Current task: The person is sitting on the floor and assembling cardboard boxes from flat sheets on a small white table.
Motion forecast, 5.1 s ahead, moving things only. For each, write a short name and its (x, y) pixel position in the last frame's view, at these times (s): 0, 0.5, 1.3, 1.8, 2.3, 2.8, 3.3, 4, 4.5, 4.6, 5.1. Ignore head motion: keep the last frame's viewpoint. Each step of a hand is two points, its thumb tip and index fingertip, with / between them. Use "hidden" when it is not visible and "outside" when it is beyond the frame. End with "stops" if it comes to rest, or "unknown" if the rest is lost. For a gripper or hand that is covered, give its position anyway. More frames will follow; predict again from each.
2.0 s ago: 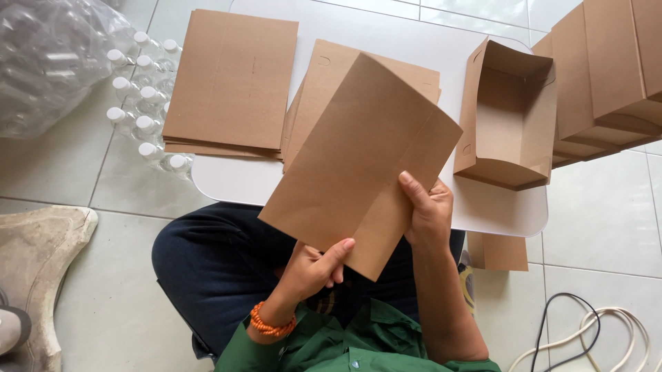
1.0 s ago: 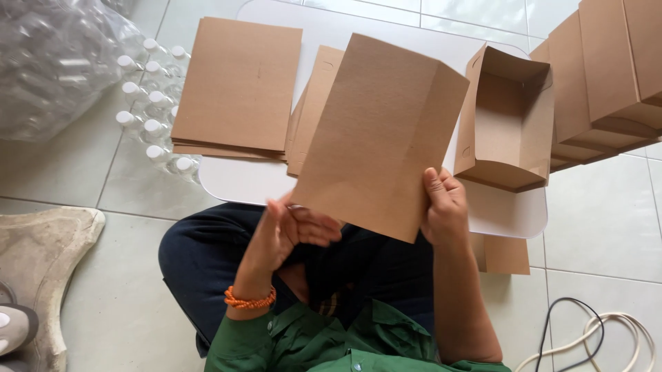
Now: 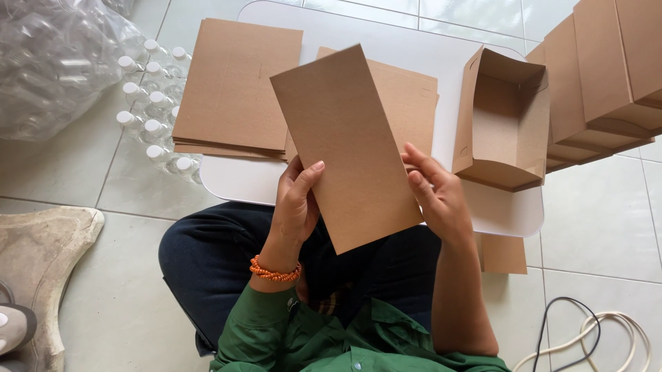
brown cardboard box sleeve: (346, 148) (305, 130) (289, 120) (282, 118) (291, 120) (301, 124) (288, 119) (282, 123) (293, 122) (292, 120) (288, 112)
open brown cardboard tray: (502, 121) (502, 121) (492, 134) (493, 152) (463, 194) (449, 193) (443, 193) (429, 194) (428, 203) stops
left hand: (318, 167)/(317, 150) (309, 160)/(280, 146) (275, 143)/(266, 134) (273, 146)/(259, 140) (278, 148)/(268, 142) (287, 156)/(274, 146) (288, 159)/(255, 141) (284, 160)/(253, 146) (286, 156)/(265, 143) (283, 153)/(264, 141) (289, 157)/(253, 139)
right hand: (413, 174)/(407, 147) (457, 171)/(526, 158) (494, 194)/(516, 194) (554, 202)/(549, 186) (549, 214)/(539, 194) (528, 209)/(517, 186) (517, 205)/(506, 184) (477, 197)/(476, 173) (483, 203)/(460, 180) stops

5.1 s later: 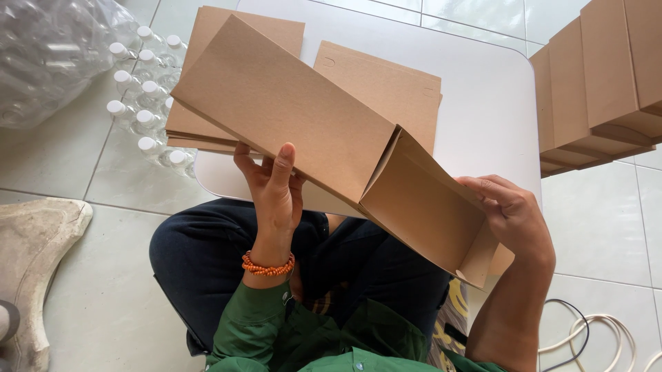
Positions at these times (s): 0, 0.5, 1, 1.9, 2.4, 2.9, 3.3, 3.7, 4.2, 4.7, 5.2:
brown cardboard box sleeve: (288, 107) (294, 111) (313, 118) (307, 109) (294, 123) (291, 130) (258, 127) (273, 127) (279, 129) (280, 127) (347, 147)
open brown cardboard tray: (430, 207) (434, 202) (440, 212) (434, 219) (433, 216) (429, 209) (411, 162) (425, 164) (432, 170) (417, 182) (400, 171)
left hand: (288, 154)/(250, 134) (280, 148)/(262, 128) (298, 152)/(278, 131) (297, 158)/(269, 130) (287, 166)/(263, 143) (300, 182)/(270, 153) (274, 173)/(251, 158) (285, 169)/(261, 158) (290, 171)/(269, 156) (283, 164)/(269, 153) (289, 195)/(308, 172)
right hand: (485, 207)/(460, 182) (493, 204)/(469, 177) (468, 179)/(437, 137) (450, 182)/(459, 126) (539, 251)/(534, 206) (546, 234)/(534, 187) (543, 209)/(523, 163) (518, 217)/(496, 165) (479, 244)/(517, 170) (436, 252)/(526, 172) (431, 250)/(517, 167)

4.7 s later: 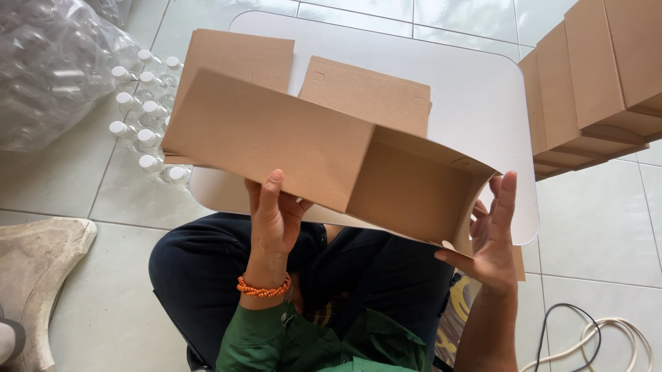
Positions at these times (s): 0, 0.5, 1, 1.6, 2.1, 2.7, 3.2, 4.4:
brown cardboard box sleeve: (271, 138) (338, 156) (360, 185) (371, 175) (376, 181) (377, 190) (573, 188) (505, 267)
open brown cardboard tray: (409, 187) (391, 177) (391, 192) hidden hidden hidden hidden hidden
left hand: (275, 175)/(262, 164) (282, 204)/(301, 181) (279, 188)/(273, 143) (297, 186)/(278, 138) (306, 206)/(277, 139) (310, 214)/(265, 140) (284, 197)/(269, 142) (279, 188)/(264, 142)
right hand: (431, 256)/(514, 174) (424, 254)/(504, 169) (484, 256)/(482, 169) (461, 209)/(453, 166) (461, 204)/(462, 162) (454, 194)/(461, 160) (621, 269)/(609, 247) (519, 280)/(515, 285)

